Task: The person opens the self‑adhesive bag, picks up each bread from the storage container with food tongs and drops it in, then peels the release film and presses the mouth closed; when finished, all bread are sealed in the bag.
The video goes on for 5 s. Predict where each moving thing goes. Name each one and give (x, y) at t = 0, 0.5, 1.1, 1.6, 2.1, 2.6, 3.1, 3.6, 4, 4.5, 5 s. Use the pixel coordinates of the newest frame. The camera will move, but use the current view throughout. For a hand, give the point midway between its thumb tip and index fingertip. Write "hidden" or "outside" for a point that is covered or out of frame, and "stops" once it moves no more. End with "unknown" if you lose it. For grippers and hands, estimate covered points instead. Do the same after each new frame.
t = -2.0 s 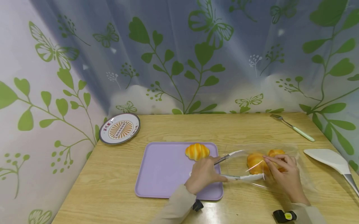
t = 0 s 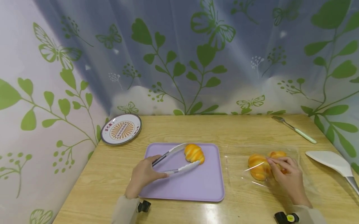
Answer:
metal food tongs with white tips: (170, 164) (184, 162) (206, 162) (205, 162) (206, 164) (213, 162) (212, 161) (214, 161) (206, 161) (166, 161) (118, 164)
yellow-orange striped croissant: (194, 154) (212, 159) (237, 165) (235, 164) (235, 166) (243, 165) (240, 165) (245, 167) stops
left hand: (166, 163) (178, 162) (201, 160) (200, 160) (199, 162) (207, 159) (204, 159) (206, 157) (199, 158) (163, 160) (122, 163)

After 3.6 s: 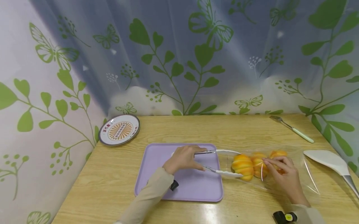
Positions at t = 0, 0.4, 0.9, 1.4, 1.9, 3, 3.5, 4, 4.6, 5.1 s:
metal food tongs with white tips: (213, 161) (204, 161) (164, 161) (116, 165) (96, 180) (95, 184) stops
clear self-adhesive plastic bag: (268, 168) (268, 168) (267, 168) (267, 168) (267, 168) (262, 169) (262, 169) (260, 170) (246, 153) (251, 140)
yellow-orange striped croissant: (243, 167) (242, 167) (242, 167) (242, 167) (242, 167) (242, 167) (242, 167) (242, 167) (235, 140) (246, 131)
orange striped croissant: (260, 166) (260, 166) (260, 166) (260, 166) (260, 166) (260, 166) (260, 166) (260, 166) (245, 152) (246, 144)
golden-brown oblong bread: (279, 156) (279, 156) (279, 156) (279, 156) (279, 156) (279, 156) (279, 156) (279, 156) (249, 168) (243, 156)
left hand: (204, 158) (197, 158) (162, 160) (120, 164) (102, 177) (156, 154) (228, 175) (237, 178) (217, 141) (226, 123)
right hand: (261, 159) (261, 159) (261, 159) (260, 159) (261, 159) (254, 132) (232, 138) (233, 144) (261, 126) (284, 131)

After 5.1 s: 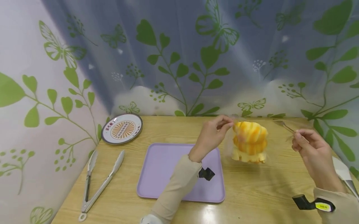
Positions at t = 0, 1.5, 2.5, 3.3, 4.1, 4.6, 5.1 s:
clear self-adhesive plastic bag: (255, 142) (261, 146) (261, 156) (254, 151) (259, 151) stops
yellow-orange striped croissant: (250, 133) (256, 139) (254, 149) (252, 148) (255, 149) (256, 151) (255, 154)
orange striped croissant: (250, 146) (258, 152) (260, 164) (254, 160) (257, 160) (259, 163) (258, 165)
golden-brown oblong bread: (249, 157) (252, 163) (254, 178) (246, 168) (253, 169) (255, 173) (256, 174)
right hand: (288, 133) (294, 137) (291, 136) (291, 134) (295, 134) (296, 133) (287, 125)

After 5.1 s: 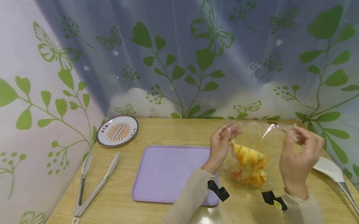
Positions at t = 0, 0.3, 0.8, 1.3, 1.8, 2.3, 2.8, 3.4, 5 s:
clear self-adhesive plastic bag: (252, 156) (246, 159) (244, 158) (244, 159) (245, 159) (246, 158) (247, 155) stops
yellow-orange striped croissant: (250, 156) (239, 154) (237, 153) (236, 153) (238, 154) (239, 155) (242, 156) (242, 157) (244, 153)
golden-brown oblong bread: (248, 177) (240, 175) (240, 176) (240, 177) (241, 177) (241, 175) (244, 175) stops
right hand: (281, 128) (233, 126) (230, 124) (231, 122) (233, 121) (238, 123) (241, 119) (240, 122) unknown

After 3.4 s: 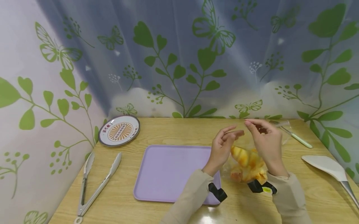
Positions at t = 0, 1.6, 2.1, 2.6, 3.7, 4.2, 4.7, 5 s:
left hand: (234, 129) (228, 129) (226, 129) stops

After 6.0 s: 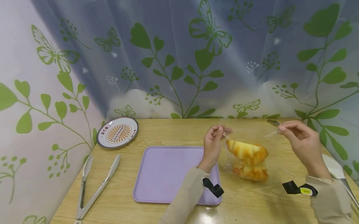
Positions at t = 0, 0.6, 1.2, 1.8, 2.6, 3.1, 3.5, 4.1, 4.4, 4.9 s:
orange striped croissant: (251, 161) (253, 163) (257, 163) (258, 162) (255, 162) (255, 162) (255, 162) (255, 163) (254, 161) (255, 154)
left hand: (222, 126) (229, 130) (230, 132) (234, 136) (232, 135) (231, 136) (231, 136) (231, 136) (231, 135) (233, 133)
right hand: (273, 128) (272, 128) (271, 126) (266, 129) (274, 120) (281, 125) (286, 118) (291, 118) (277, 126) (264, 126)

